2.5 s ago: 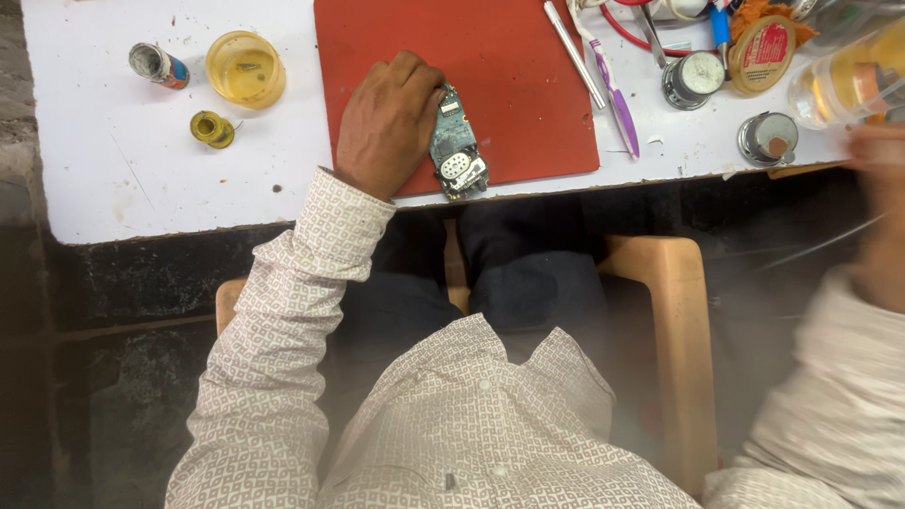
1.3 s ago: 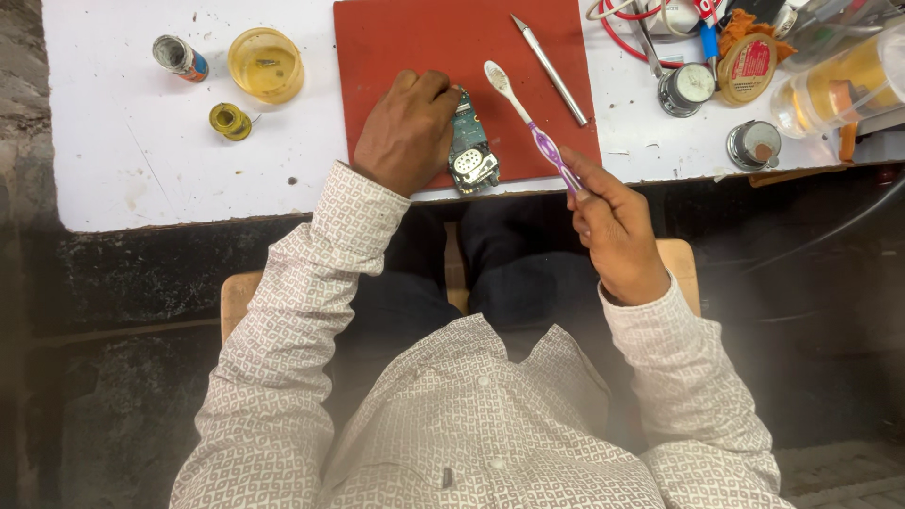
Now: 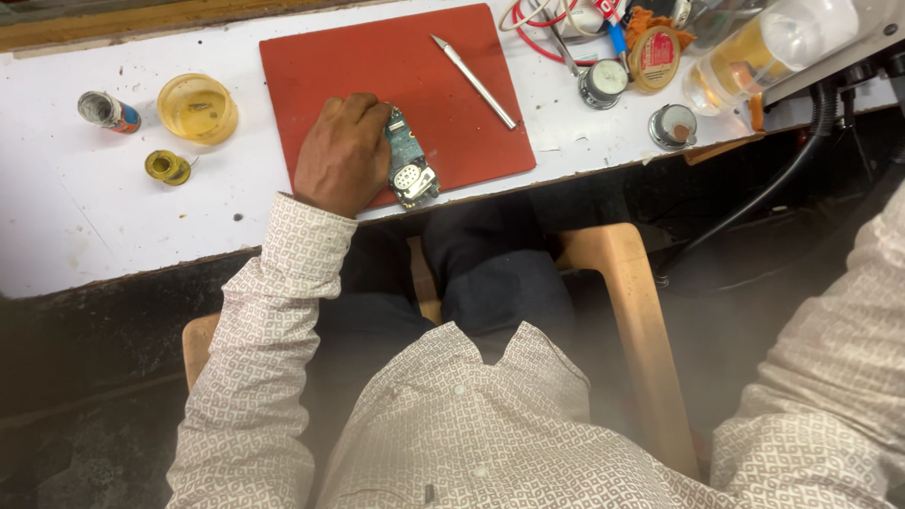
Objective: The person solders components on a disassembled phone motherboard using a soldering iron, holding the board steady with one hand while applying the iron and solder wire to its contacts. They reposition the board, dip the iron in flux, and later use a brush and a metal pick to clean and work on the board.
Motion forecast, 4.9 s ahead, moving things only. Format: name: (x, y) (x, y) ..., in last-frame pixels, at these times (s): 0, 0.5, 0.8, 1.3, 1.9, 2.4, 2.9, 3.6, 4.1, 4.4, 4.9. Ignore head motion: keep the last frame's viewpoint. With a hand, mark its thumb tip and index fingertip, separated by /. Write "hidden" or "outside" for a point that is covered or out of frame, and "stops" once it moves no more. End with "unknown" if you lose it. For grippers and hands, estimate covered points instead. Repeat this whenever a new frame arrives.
purple and white toothbrush: hidden hidden hidden hidden hidden (545, 306) (523, 197) (475, 152) (461, 145) (458, 129) (464, 124)
left hand: (377, 133)/(385, 106) (371, 135)/(381, 109) (364, 133)/(372, 111) (364, 126)/(372, 105) (396, 145)/(378, 94) (428, 230)/(387, 111) (439, 203)/(388, 104) (435, 214)/(421, 158) (428, 210)/(419, 161) (424, 209)/(421, 161) (426, 211)/(435, 170)

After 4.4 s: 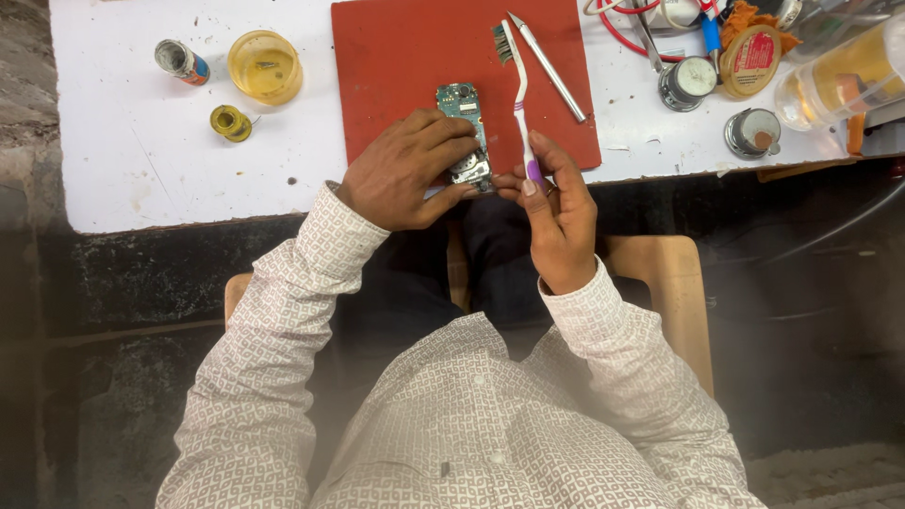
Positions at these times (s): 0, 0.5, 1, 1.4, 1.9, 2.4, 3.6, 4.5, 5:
purple and white toothbrush: (520, 116) (528, 111) (529, 119) (525, 144) (517, 158) (513, 147) (614, 68) stops
left hand: (471, 194)/(474, 145) (472, 196)/(488, 155) (473, 198)/(480, 148) (474, 143)/(460, 88) (475, 140)/(462, 90) (475, 141)/(463, 93) (466, 193)/(471, 165) (465, 200)/(473, 177) (471, 197)/(469, 168)
right hand: (526, 180)/(532, 137) (529, 184)/(539, 143) (545, 175)/(550, 139) (552, 191)/(549, 160) (540, 193)/(532, 162) (538, 182)/(528, 153) (498, 193)/(491, 162) (491, 194)/(490, 182) (483, 187)/(487, 175)

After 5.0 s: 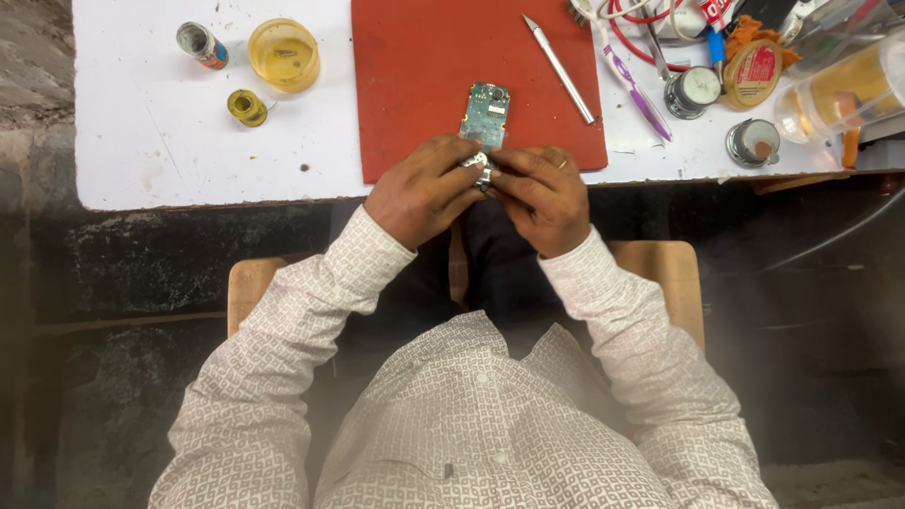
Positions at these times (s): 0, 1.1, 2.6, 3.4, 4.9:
green phone motherboard: (482, 134) (464, 137) (456, 139) stops
left hand: (476, 195)/(476, 167) (439, 163)/(442, 130) (476, 188)/(492, 160) (477, 185)/(486, 152) (473, 185)/(488, 163)
right hand: (489, 186)/(493, 175) (555, 163)/(560, 144) (534, 156)/(514, 141) (528, 178)/(509, 171) (524, 184)/(528, 170)

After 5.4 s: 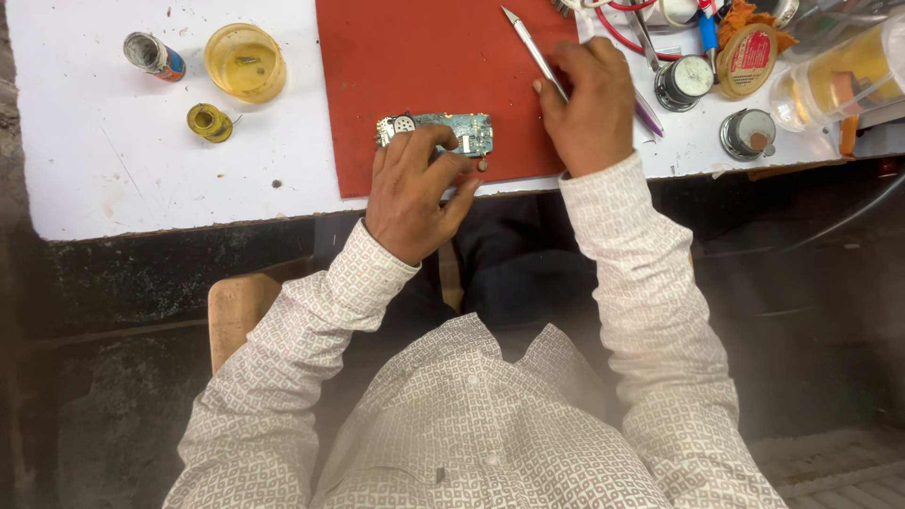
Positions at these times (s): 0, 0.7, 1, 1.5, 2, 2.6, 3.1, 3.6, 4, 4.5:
silver craft knife: (539, 59) (612, 204) (586, 220) (545, 226) stops
left hand: (474, 183)/(468, 171) (458, 194)/(473, 166) stops
right hand: (544, 82)/(557, 56) (612, 224)/(618, 193) (616, 216)/(590, 202) (516, 202)/(521, 186) (511, 195)/(514, 185) stops

